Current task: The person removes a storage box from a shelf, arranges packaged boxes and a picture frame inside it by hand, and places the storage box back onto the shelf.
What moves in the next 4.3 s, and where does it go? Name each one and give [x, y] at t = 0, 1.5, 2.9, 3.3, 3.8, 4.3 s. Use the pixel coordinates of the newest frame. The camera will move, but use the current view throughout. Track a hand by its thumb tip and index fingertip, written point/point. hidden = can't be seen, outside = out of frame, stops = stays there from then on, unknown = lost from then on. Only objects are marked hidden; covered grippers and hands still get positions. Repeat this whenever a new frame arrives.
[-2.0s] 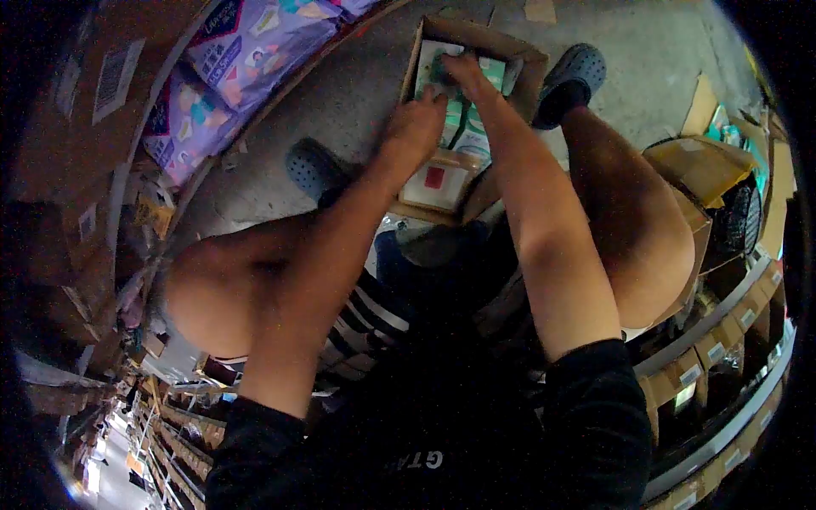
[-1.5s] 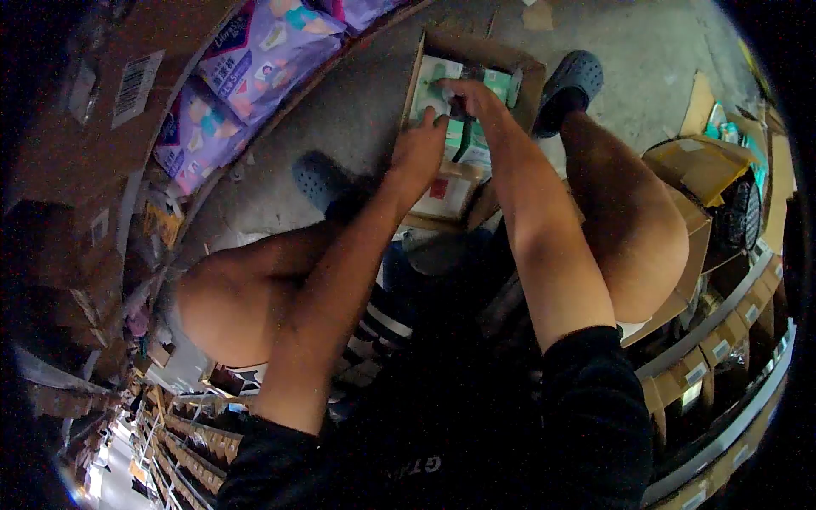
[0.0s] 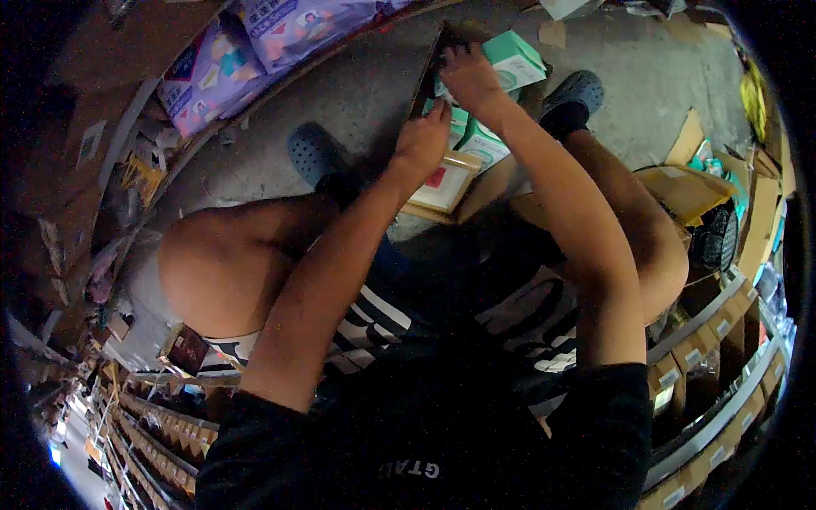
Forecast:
green and white razor package: [502, 66] [452, 73] [450, 61] stops
green and white razor package: [507, 87] [507, 87] [492, 93] [489, 98] [488, 98] [486, 92]
green and white razor package: [451, 122] [435, 109] [437, 107] [434, 115] stops
left hand: [435, 132]/[442, 108] [435, 129]/[446, 101] [439, 108]/[444, 83] [479, 146]/[488, 123] [477, 167]/[487, 143] [466, 161]/[480, 145]
right hand: [454, 79]/[448, 67] [467, 66]/[462, 59] [497, 70]/[493, 64] [483, 84]/[494, 76] [482, 88]/[489, 65] [492, 84]/[512, 56]

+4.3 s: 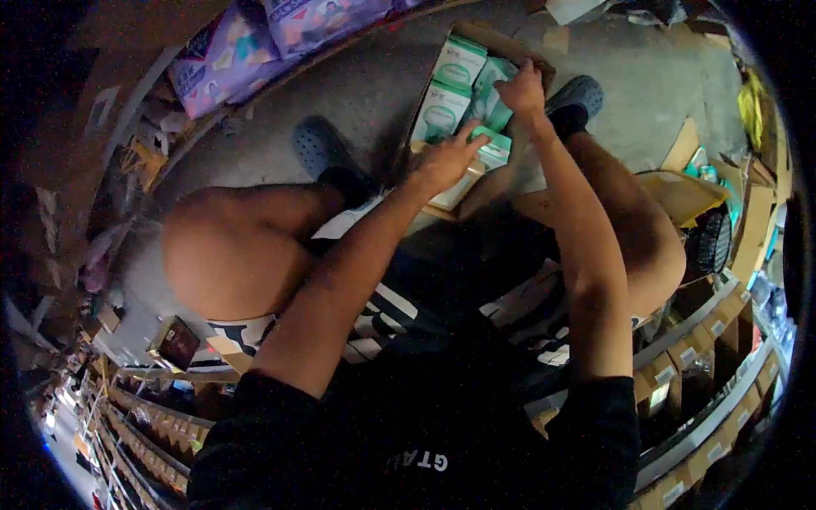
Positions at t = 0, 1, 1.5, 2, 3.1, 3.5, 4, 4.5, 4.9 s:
green and white razor package: [493, 92] [504, 71] [448, 96] [505, 75] [487, 97] [495, 76] [498, 77] [506, 80] [506, 80]
green and white razor package: [491, 148] [492, 154] [492, 153] [492, 152] [496, 141] [491, 120] stops
left hand: [471, 158]/[486, 142] [467, 164]/[485, 146] [465, 168]/[475, 151] [468, 166]/[489, 145] [478, 152]/[494, 134] [471, 124]/[489, 107] [473, 114]/[489, 97] [475, 96]/[482, 76] [407, 127]/[383, 106]
right hand: [498, 85]/[519, 59] [554, 47]/[552, 41] [454, 87]/[458, 82] [520, 91]/[533, 60] [484, 103]/[479, 72] [495, 80]/[498, 49] [507, 78]/[503, 57] [550, 82]/[555, 74] [529, 146]/[527, 149]

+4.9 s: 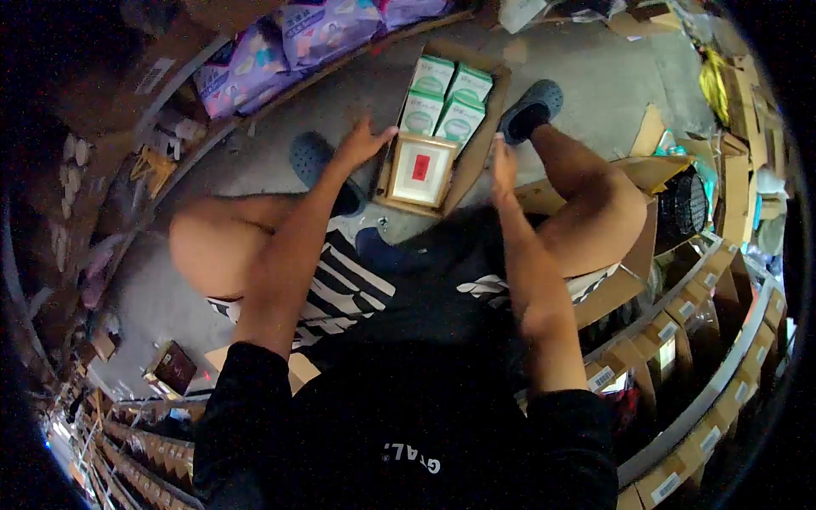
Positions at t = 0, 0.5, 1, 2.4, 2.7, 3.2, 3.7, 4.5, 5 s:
open cardboard storage box: [441, 129] [441, 129] [461, 115] [643, 21] hidden hidden hidden hidden hidden
wooden picture frame with red print: [421, 171] [423, 173] [436, 168] outside hidden hidden hidden hidden hidden
green and white razor package: [432, 75] [433, 75] [467, 53] hidden hidden hidden hidden hidden hidden
green and white razor package: [471, 85] [472, 86] [513, 75] hidden hidden hidden hidden hidden hidden
green and white razor package: [421, 112] [420, 116] [444, 94] outside hidden hidden hidden hidden hidden
green and white razor package: [459, 121] [460, 123] [488, 113] [692, 21] hidden hidden hidden hidden hidden
left hand: [391, 130]/[370, 116] [396, 151]/[385, 136] [400, 117]/[393, 115] outside unknown
right hand: [497, 138]/[497, 144] [474, 154]/[486, 152] [508, 147]/[512, 147] [730, 97]/[729, 124] unknown

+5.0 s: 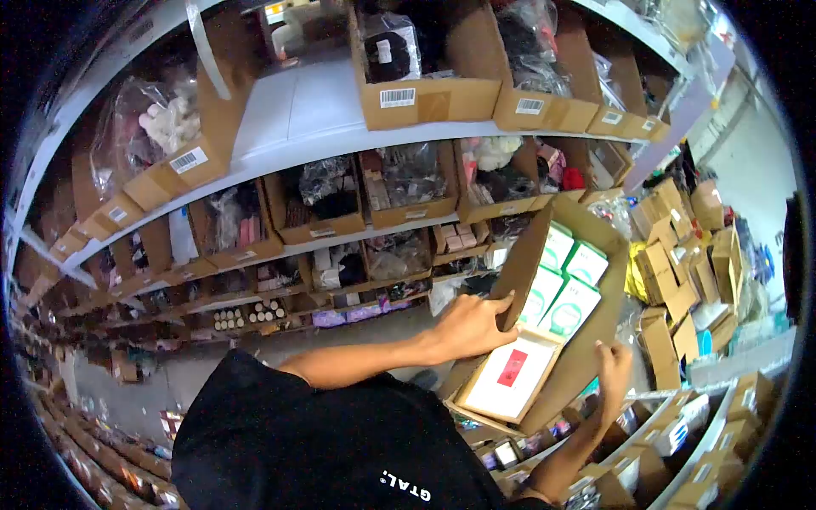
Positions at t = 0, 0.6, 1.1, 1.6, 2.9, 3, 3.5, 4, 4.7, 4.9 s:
open cardboard storage box: [538, 321] [392, 365] [367, 436] [458, 509] [425, 141] [423, 124] [383, 146] [384, 87] [363, 51] [353, 38]
wooden picture frame with red print: [511, 372] [279, 444] outside outside [397, 284] [401, 236] [375, 256] [411, 139] [316, 69] [296, 63]
green and white razor package: [555, 247] [343, 205] [89, 262] hidden hidden outside hidden hidden hidden hidden
green and white razor package: [587, 264] [415, 251] [85, 356] hidden hidden outside hidden hidden hidden hidden
green and white razor package: [539, 296] [331, 308] [191, 408] hidden [202, 39] [237, 14] outside outside outside outside
green and white razor package: [569, 309] [393, 356] [247, 501] hidden outside outside outside outside outside outside
left hand: [513, 331]/[505, 295] [249, 378]/[259, 321] [147, 476]/[146, 432] unknown
right hand: [602, 345]/[602, 351] [519, 436]/[532, 442] outside unknown

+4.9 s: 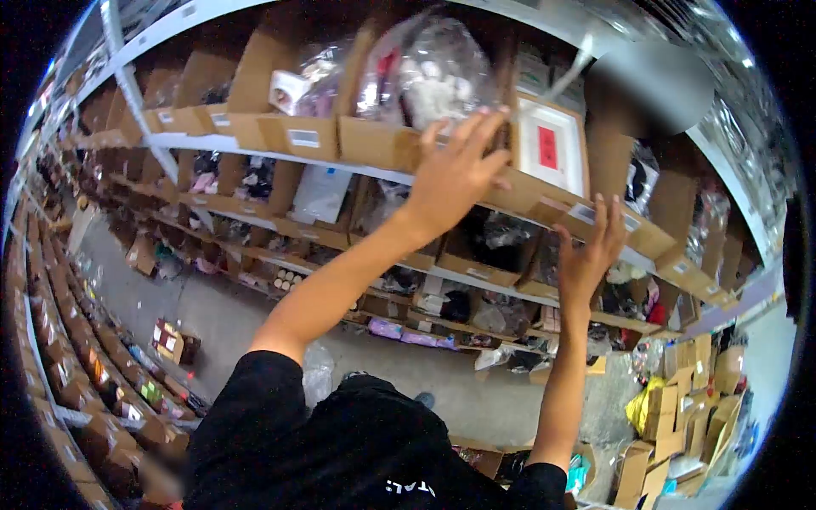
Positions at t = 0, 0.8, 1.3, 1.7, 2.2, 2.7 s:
open cardboard storage box: [555, 143] [575, 163] stops
wooden picture frame with red print: [548, 147] [529, 142] stops
left hand: [499, 182]/[504, 161] [336, 291]/[328, 268] [282, 377]/[283, 378] [283, 383]/[285, 389] [306, 391]/[306, 394] [315, 422]/[314, 428]
right hand: [563, 227]/[600, 197] [536, 234]/[578, 216] [454, 312]/[467, 303] [431, 353]/[432, 349] [443, 363]/[442, 363] [446, 319]/[443, 317]

